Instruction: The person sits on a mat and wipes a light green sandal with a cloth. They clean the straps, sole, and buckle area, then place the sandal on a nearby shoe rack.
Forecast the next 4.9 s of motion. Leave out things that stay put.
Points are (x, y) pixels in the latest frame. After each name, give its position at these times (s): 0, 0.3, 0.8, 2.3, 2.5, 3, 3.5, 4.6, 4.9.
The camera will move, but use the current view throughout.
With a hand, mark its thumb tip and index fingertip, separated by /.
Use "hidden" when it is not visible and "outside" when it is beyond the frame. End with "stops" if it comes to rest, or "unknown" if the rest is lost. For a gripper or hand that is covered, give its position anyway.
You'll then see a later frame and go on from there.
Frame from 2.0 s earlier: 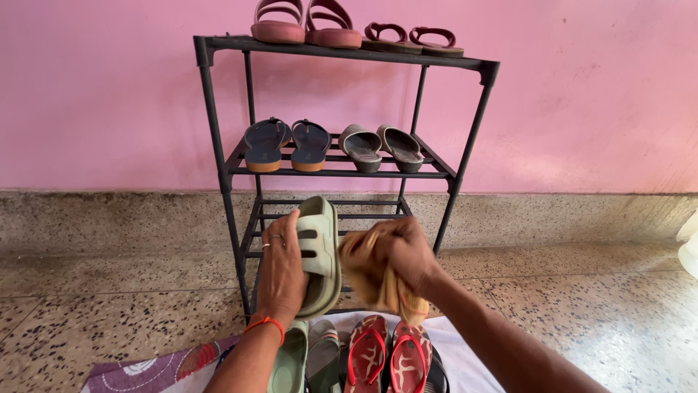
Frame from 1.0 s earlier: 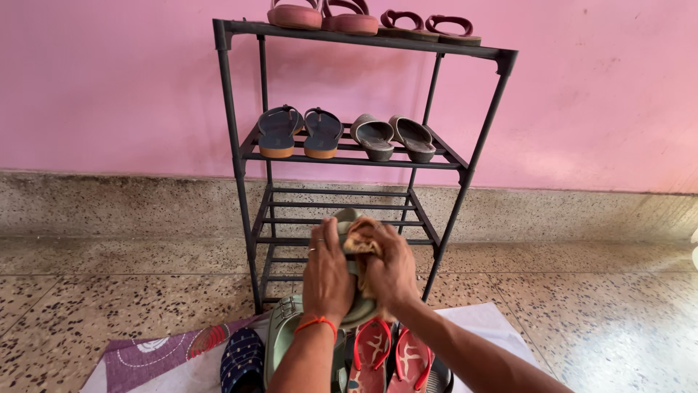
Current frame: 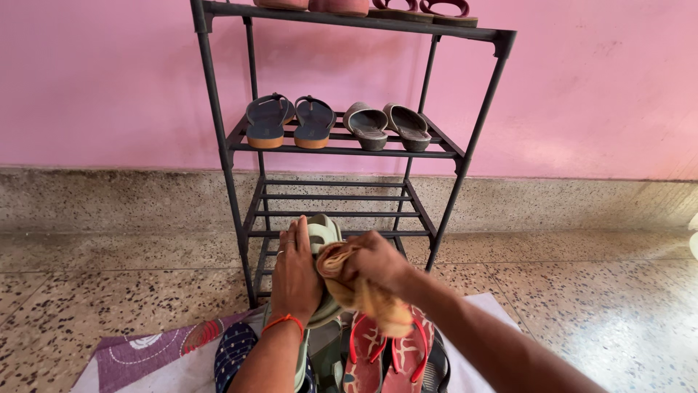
light green buckled sandal: (323, 265) (338, 257) (355, 264) (356, 256) (360, 253) (360, 259) (356, 261) (316, 238) (316, 242)
yellow-orange cloth: (360, 288) (387, 236) (373, 220) (367, 213) (395, 232) (379, 225) (383, 237) (367, 251) (342, 263)
left hand: (313, 257)/(297, 214) (308, 255)/(310, 209) (338, 257)/(344, 212) (339, 244)/(335, 199) (326, 250)/(335, 193) (331, 247)/(341, 195) (327, 252)/(341, 203) (296, 240)/(281, 201) (308, 241)/(287, 211)
right hand: (351, 269)/(335, 262) (388, 216)/(381, 206) (378, 227)/(371, 213) (380, 234)/(368, 206) (408, 237)/(396, 214) (394, 247)/(383, 219) (383, 239)/(378, 219) (383, 246)/(367, 232) (353, 275)/(338, 245)

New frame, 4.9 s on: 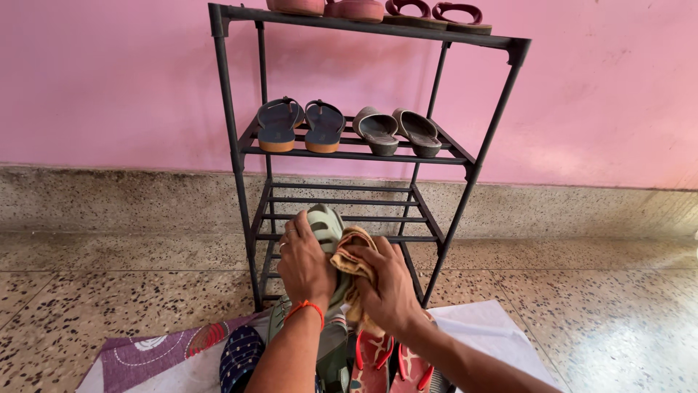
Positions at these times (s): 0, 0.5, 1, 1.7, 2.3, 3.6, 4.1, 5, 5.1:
light green buckled sandal: (329, 246) (327, 248) (328, 251) (329, 247) (345, 264) (347, 277) (352, 276) (354, 270) (360, 263)
yellow-orange cloth: (357, 267) (360, 282) (387, 300) (355, 274) (379, 248) (355, 273) (380, 243) (388, 245) (392, 248)
left hand: (322, 245)/(301, 214) (304, 242)/(295, 223) (307, 252)/(292, 217) (316, 245)/(302, 215) (321, 260)/(329, 215) (343, 258)/(337, 219) (327, 264)/(341, 225) (332, 252)/(337, 221) (341, 250)/(345, 220)
right hand: (368, 280)/(353, 250) (357, 324)/(341, 289) (384, 343)/(374, 343) (371, 283)/(352, 259) (393, 242)/(381, 225) (372, 296)/(353, 264) (393, 239)/(380, 221) (407, 237)/(392, 219) (400, 247)/(389, 220)

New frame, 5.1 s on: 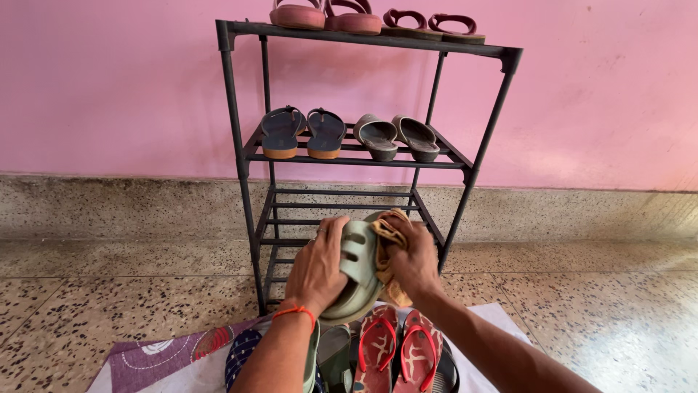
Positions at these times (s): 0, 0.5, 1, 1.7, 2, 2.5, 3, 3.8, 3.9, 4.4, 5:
light green buckled sandal: (357, 266) (332, 267) (344, 278) (345, 276) (345, 277) (352, 281) (372, 307) (366, 300) (366, 299) (353, 291) (354, 282)
yellow-orange cloth: (388, 251) (360, 301) (356, 249) (390, 269) (370, 273) (392, 263) (433, 303) (426, 296) (425, 298) (383, 252) (391, 273)
left hand: (338, 254)/(342, 224) (323, 266)/(318, 230) (323, 271)/(341, 225) (323, 272)/(332, 228) (323, 270)/(335, 230) (321, 259)/(341, 238) (341, 265)/(380, 246) (332, 272)/(357, 257) (333, 271)/(354, 259) (332, 266)/(339, 254) (323, 268)/(338, 253)
right hand: (396, 251)/(386, 224) (362, 292)/(334, 278) (368, 272)/(356, 237) (396, 254)/(375, 241) (377, 276)/(366, 238) (393, 256)/(373, 241) (385, 290)/(398, 290) (391, 294)/(386, 274) (390, 297)/(387, 279) (388, 249)/(376, 237) (402, 304)/(375, 277)

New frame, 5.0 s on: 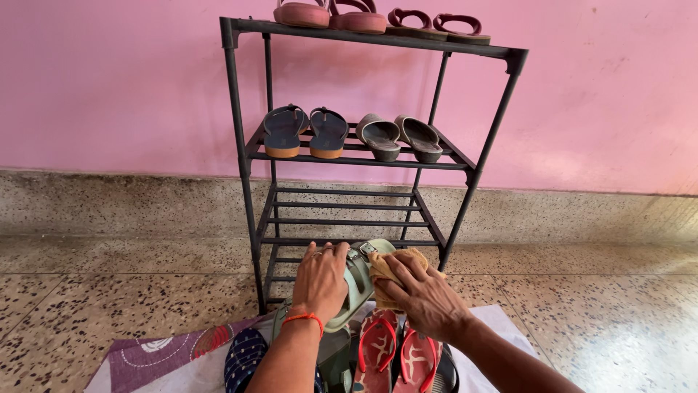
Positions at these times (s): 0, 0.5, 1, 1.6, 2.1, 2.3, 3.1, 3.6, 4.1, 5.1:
light green buckled sandal: (356, 282) (358, 269) (351, 278) (361, 277) (361, 266) (362, 267) (367, 258) (362, 270) (360, 253) (363, 259)
yellow-orange cloth: (393, 273) (413, 283) (386, 253) (403, 258) (426, 260) (403, 239) (426, 267) (387, 249) (428, 266) (422, 247)
left hand: (325, 267)/(340, 252) (319, 259)/(333, 235) (327, 263)/(339, 235) (331, 263)/(345, 241) (326, 260)/(336, 238) (332, 260)/(343, 236) (331, 258)/(340, 234) (341, 262)/(346, 240) (326, 254)/(334, 233) (333, 258)/(338, 235)
right hand: (403, 304)/(377, 277) (402, 319)/(388, 305) (390, 285)/(363, 258) (406, 298)/(385, 274) (426, 281)/(405, 249) (404, 272)/(392, 218) (428, 288)/(408, 249) (393, 297)/(359, 255) (433, 281)/(399, 270) (420, 264)/(411, 234)

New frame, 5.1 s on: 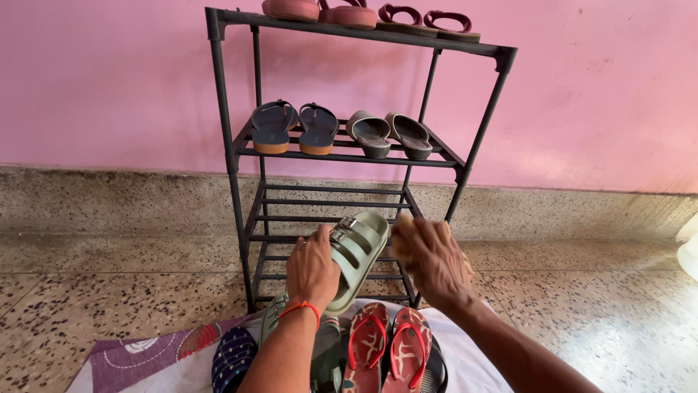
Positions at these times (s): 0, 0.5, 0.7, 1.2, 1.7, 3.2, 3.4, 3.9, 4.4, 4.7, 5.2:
light green buckled sandal: (352, 257) (354, 242) (358, 256) (358, 272) (351, 280) (369, 263) (361, 270) (358, 264) (348, 281) (353, 278) (355, 267)
yellow-orange cloth: (412, 245) (399, 263) (407, 251) (398, 274) (353, 266) (420, 254) (394, 234) (400, 265) (372, 245) (387, 255) (397, 242)
left hand: (323, 256)/(327, 232) (320, 244)/(322, 225) (329, 252)/(331, 234) (333, 269)/(328, 251) (342, 268)/(329, 256) (340, 259)/(339, 238) (337, 263)/(336, 239) (330, 259)/(327, 239) (328, 266)/(330, 243) (328, 270)/(333, 246) (332, 263)/(330, 237)
right hand: (410, 262)/(400, 231) (396, 289)/(381, 251) (407, 264)/(403, 235) (402, 305)/(380, 271) (357, 299)/(336, 262) (418, 277)/(419, 236) (394, 264)/(390, 219) (401, 282)/(392, 243) (376, 279)/(352, 238) (390, 287)/(381, 246) (405, 262)/(399, 220)

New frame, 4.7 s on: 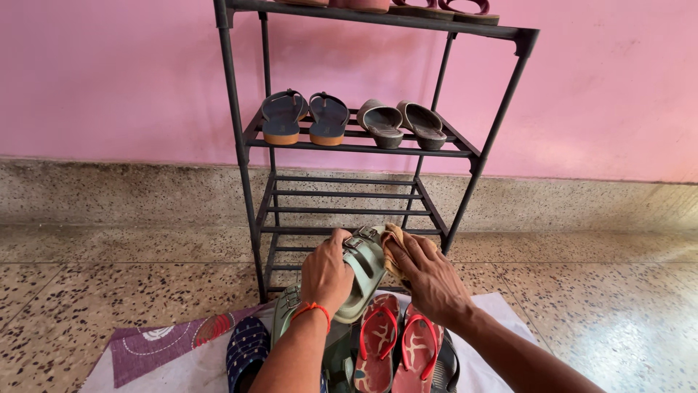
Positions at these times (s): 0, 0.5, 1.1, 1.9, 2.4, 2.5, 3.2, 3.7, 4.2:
light green buckled sandal: (363, 270) (365, 258) (351, 261) (359, 264) (363, 244) (364, 249) (361, 259) (363, 244) (363, 259)
yellow-orange cloth: (397, 247) (407, 233) (384, 247) (381, 230) (405, 271) (408, 254) (385, 240) (425, 267) (388, 232)
left hand: (338, 261)/(342, 237) (342, 254)/(340, 229) (331, 253)/(329, 230) (340, 254)/(339, 231) (335, 243)/(332, 222) (337, 245)/(334, 224) (341, 251)/(338, 229) (337, 243)/(332, 221) (341, 255)/(340, 232)
right hand: (401, 278)/(391, 238) (415, 253)/(409, 211) (382, 305)/(357, 252) (384, 262)/(364, 221) (407, 286)/(402, 260) (425, 269)/(408, 240) (390, 292)/(363, 246) (412, 276)/(396, 259) (392, 261)/(381, 223)

